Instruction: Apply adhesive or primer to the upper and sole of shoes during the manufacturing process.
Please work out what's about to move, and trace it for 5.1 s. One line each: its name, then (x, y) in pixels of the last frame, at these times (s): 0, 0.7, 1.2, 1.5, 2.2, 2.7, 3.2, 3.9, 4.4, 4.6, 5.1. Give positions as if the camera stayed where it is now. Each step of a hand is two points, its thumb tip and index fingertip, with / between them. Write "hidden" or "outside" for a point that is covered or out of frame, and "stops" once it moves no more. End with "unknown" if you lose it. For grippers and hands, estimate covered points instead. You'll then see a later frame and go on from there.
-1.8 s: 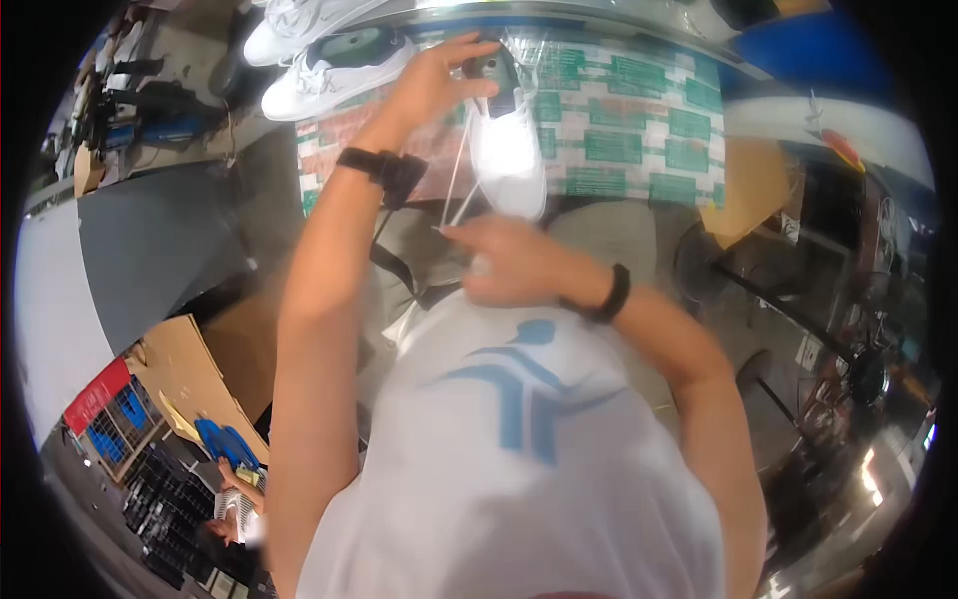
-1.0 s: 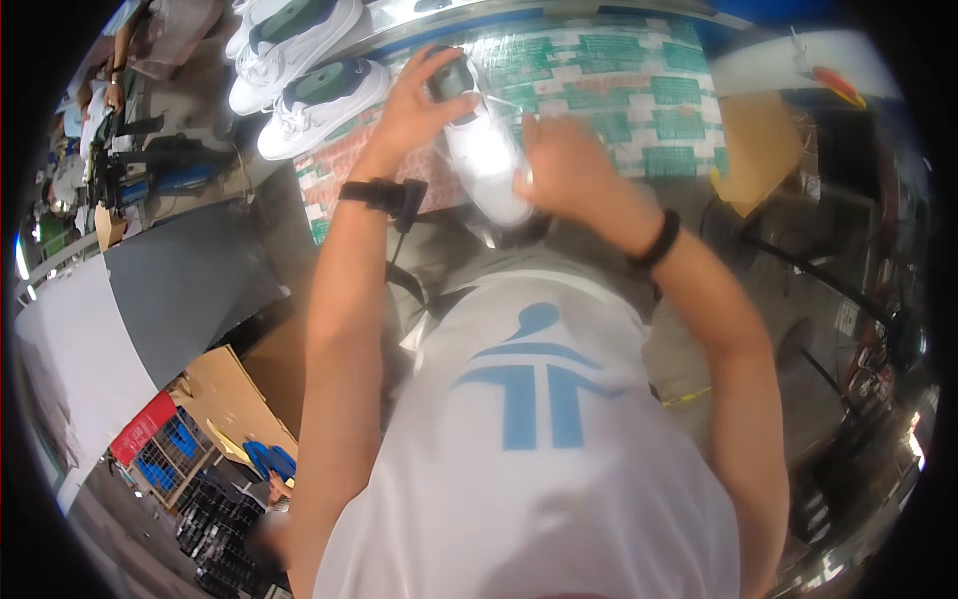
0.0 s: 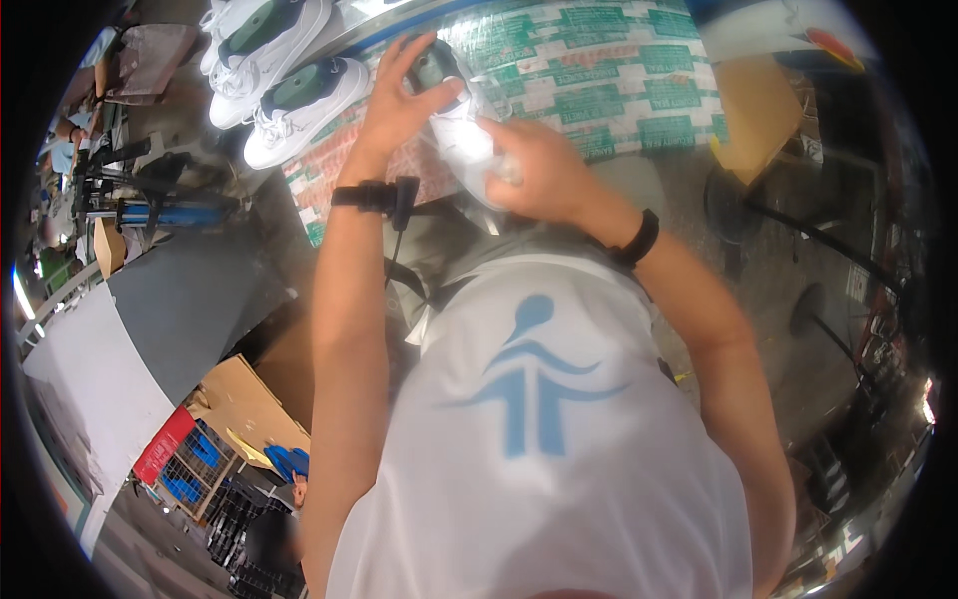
white sneaker on green last: (464, 127) (470, 131) (461, 119) (468, 133) (464, 129) (469, 134) (460, 126) (420, 124) (326, 151) (310, 167) (310, 167)
small white-handled lace hook: (507, 171) (562, 217) (481, 185) (542, 222) (530, 208) (529, 189) (516, 214) (551, 133) (569, 94) (562, 101) (557, 108)
left hand: (459, 86)/(434, 36) (462, 86)/(437, 36) (467, 86)/(440, 33) (465, 89)/(440, 34) (464, 88)/(444, 35) (464, 91)/(443, 37) (453, 90)/(432, 36) (415, 114)/(381, 106) (331, 171)/(295, 127) outside outside
right hand: (487, 176)/(479, 121) (539, 223)/(538, 152) (469, 186)/(454, 126) (521, 230)/(511, 168) (511, 216)/(498, 155) (514, 190)/(509, 132) (509, 214)/(496, 149) (503, 154)/(499, 108) (556, 94)/(561, 61) (553, 95)/(556, 69) (551, 105)/(554, 82)

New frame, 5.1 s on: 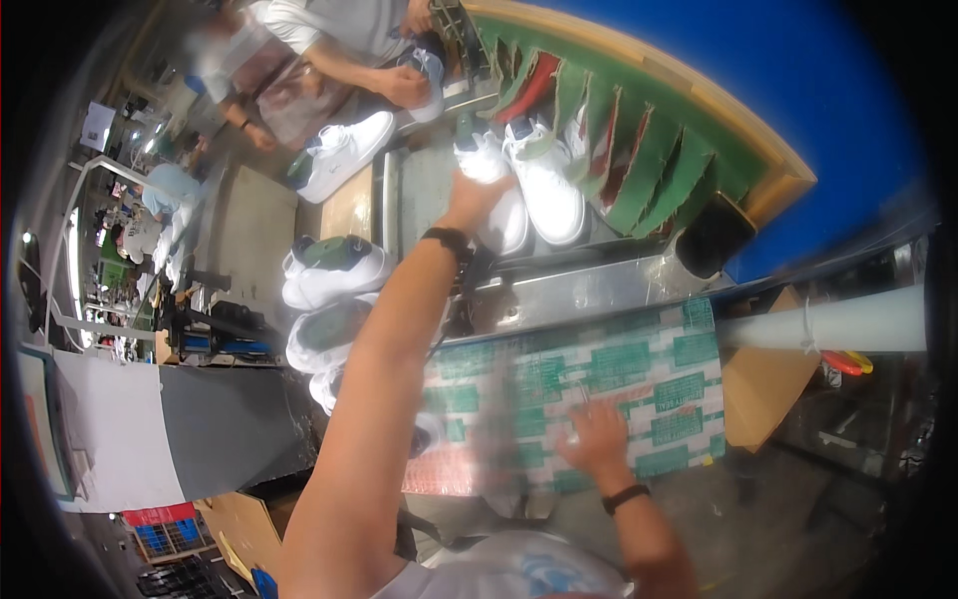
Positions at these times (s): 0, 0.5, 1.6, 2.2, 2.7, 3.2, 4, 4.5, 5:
white sneaker on green last: (491, 187) (484, 337) (505, 459) (496, 467) (501, 454) (501, 462) (506, 461) (495, 468) (497, 473)
small white-handled lace hook: (572, 436) (570, 434) (543, 494) (510, 503) (510, 499) (524, 512) (542, 482) (527, 517) (588, 481)
left hand: (509, 177)/(481, 171) (485, 358)/(459, 302) (461, 405)/(473, 406) (435, 332)/(405, 295) (504, 422)/(516, 381) (497, 443)/(513, 386) (513, 433)/(511, 397) (491, 440)/(491, 406) (493, 446)/(484, 415)
right hand: (568, 431)/(575, 412) (564, 428)/(572, 413) (529, 499)/(545, 463) (504, 498)/(498, 460) (481, 501)/(492, 466) (498, 519)/(515, 476) (537, 480)/(540, 443) (522, 523)/(538, 485) (577, 486)/(593, 450)

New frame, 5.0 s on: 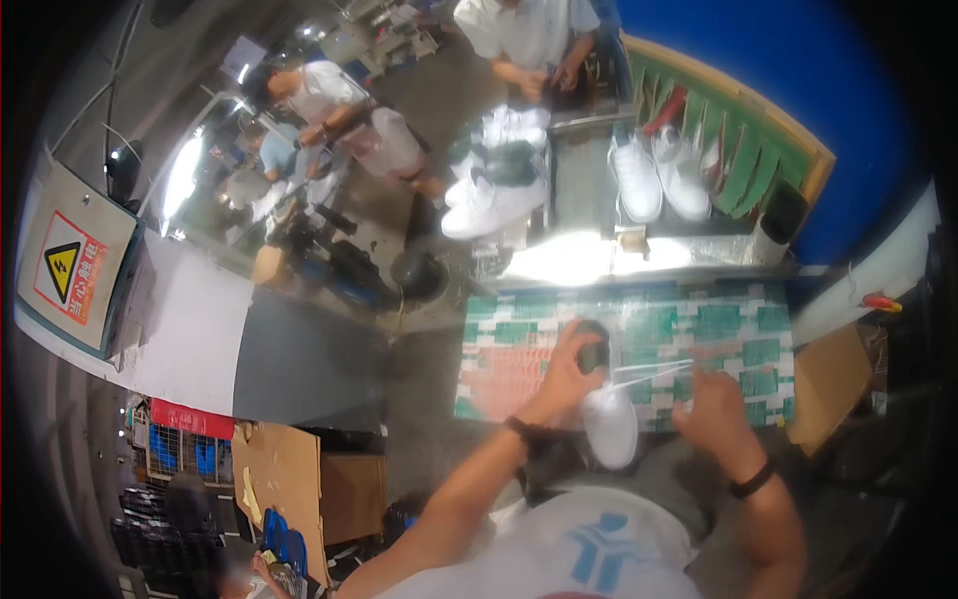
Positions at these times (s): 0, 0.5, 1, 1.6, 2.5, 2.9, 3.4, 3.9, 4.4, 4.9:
white sneaker on green last: (605, 395) (605, 387) (613, 382) (607, 386) (601, 387) (607, 388) (598, 386) (568, 376) (506, 262) (479, 245)
small white-handled lace hook: (686, 406) (626, 446) (619, 437) (633, 427) (630, 445) (606, 452) (622, 457) (584, 432) (668, 379) (652, 380)
left hand: (605, 371)/(603, 339) (602, 368)/(607, 318) (613, 370)/(618, 320) (615, 368)/(610, 313) (611, 358)/(603, 311) (618, 362)/(609, 313) (608, 363)/(604, 308) (560, 368)/(548, 356) (507, 269)/(485, 232) (497, 259)/(456, 224)
right hand: (676, 411)/(693, 375) (613, 443)/(624, 394) (600, 438)/(611, 396) (622, 427)/(630, 381) (619, 447)/(628, 403) (599, 448)/(607, 400) (605, 465)/(615, 415) (569, 435)/(587, 388) (657, 378)/(670, 346) (650, 381)/(654, 359)

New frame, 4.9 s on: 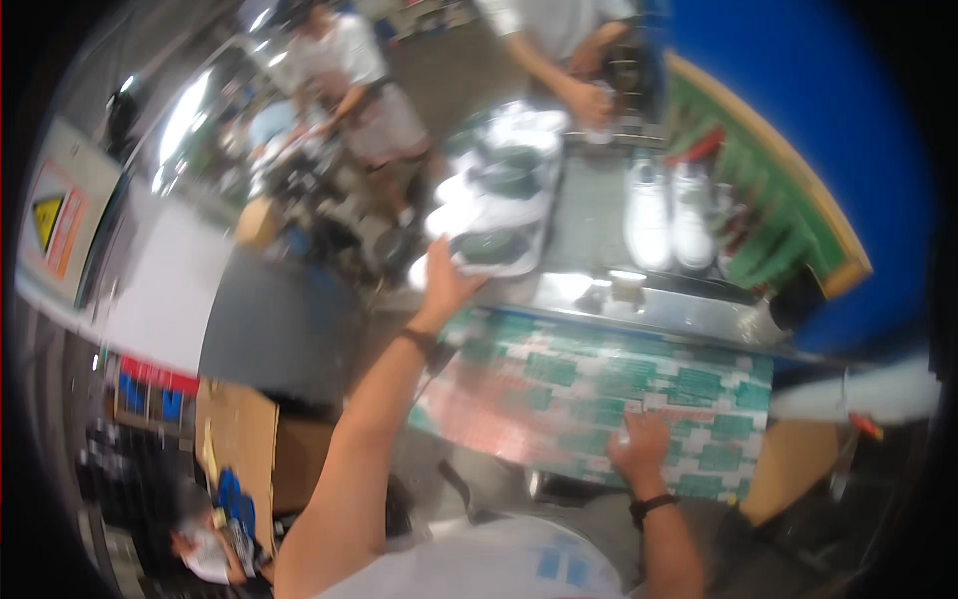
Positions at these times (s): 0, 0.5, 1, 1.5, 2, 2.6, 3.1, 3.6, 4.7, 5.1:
white sneaker on green last: (479, 255) (491, 232) (463, 253) stops
white sneaker on green last: (647, 213) (647, 213) (649, 216) (623, 204) (556, 429) (553, 423) (541, 423) (545, 415) (553, 429) (555, 429)
small white-handled lace hook: (623, 437) (634, 444) (615, 445) (621, 439) (625, 442) (585, 484) (544, 463) (542, 453) (600, 519) (581, 465)
left hand: (493, 277)/(457, 232) (498, 258)/(466, 220) (672, 217)/(651, 200) (618, 216)/(620, 199) (569, 429)/(547, 397) (558, 395)/(552, 386) (489, 332)/(494, 332) (559, 402)/(573, 338) (568, 397)/(570, 336) (569, 396)/(570, 336)
right hand: (621, 437)/(630, 417) (630, 440)/(640, 420) (616, 441)/(627, 425) (621, 438)/(631, 423) (619, 437)/(635, 416) (565, 487)/(598, 441) (537, 463)/(553, 414) (517, 456)/(541, 423) (582, 516)/(612, 473) (562, 468)/(586, 424)

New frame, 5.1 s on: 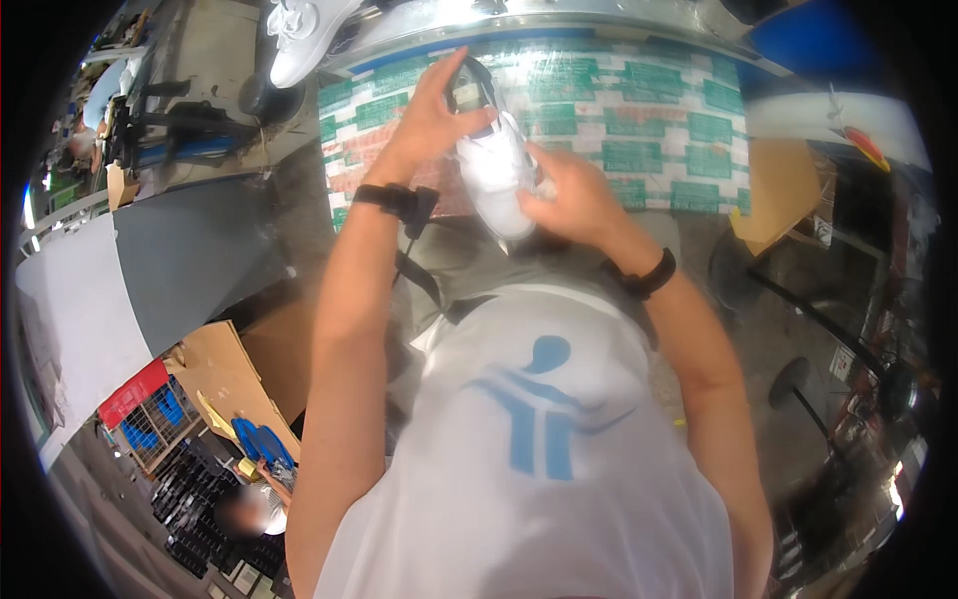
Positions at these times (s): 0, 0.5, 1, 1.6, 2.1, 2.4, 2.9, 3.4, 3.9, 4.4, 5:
white sneaker on green last: (491, 153) (492, 154) (493, 155) (487, 144) (491, 150) (488, 156) (495, 157) (488, 152) (489, 158) (405, 126) (374, 128)
small white-handled lace hook: (543, 189) (575, 207) (544, 253) (488, 202) (501, 225) (526, 244) (540, 225) (530, 209) (526, 196) (522, 186) (596, 165)
right hand: (522, 198)/(528, 138) (547, 213)/(557, 157) (528, 255)/(533, 185) (472, 211)/(478, 147) (487, 222)/(487, 164) (505, 253)/(509, 192) (528, 225)/(535, 165) (512, 215)/(516, 157) (518, 200)/(532, 155) (505, 203)/(506, 161) (585, 161)/(594, 133)

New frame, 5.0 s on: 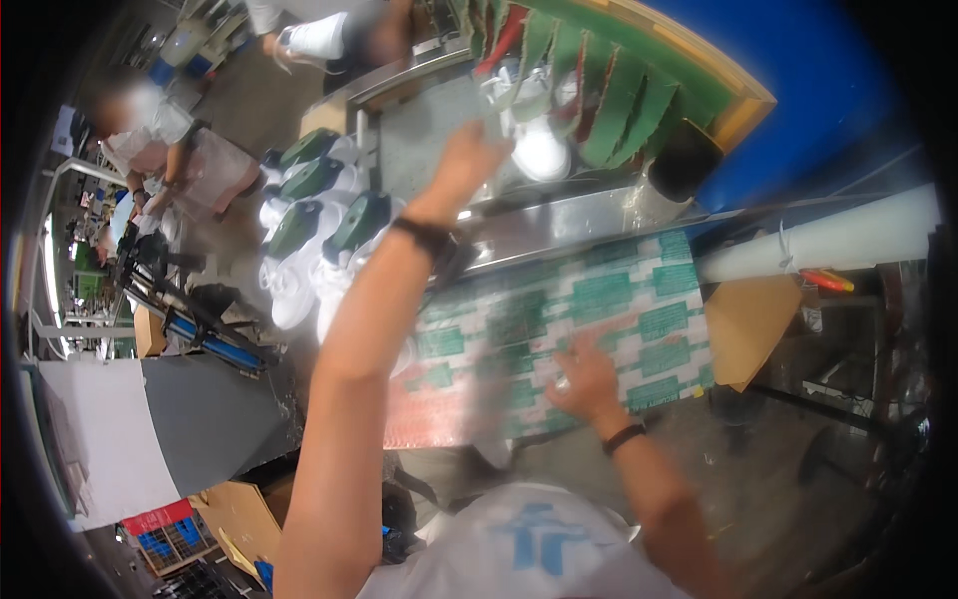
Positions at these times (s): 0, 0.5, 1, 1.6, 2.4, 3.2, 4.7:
white sneaker on green last: (531, 132) (517, 116) (490, 333) (480, 386) (482, 367) (487, 395) (488, 392)
small white-handled lace hook: (563, 383) (556, 387) (564, 379) (546, 425) (472, 446) (558, 496) (513, 477)
left hand: (512, 141)/(489, 124) (525, 111)/(507, 83) (494, 357)/(454, 314) (453, 375)/(432, 345) (473, 363)/(454, 321) (489, 371)/(445, 302) (490, 366)/(453, 300)
right hand: (553, 380)/(558, 354) (548, 384)/(555, 362) (556, 374)/(564, 352) (525, 438)/(536, 384) (454, 472)/(453, 430) (547, 494)/(542, 440) (497, 482)/(494, 434)

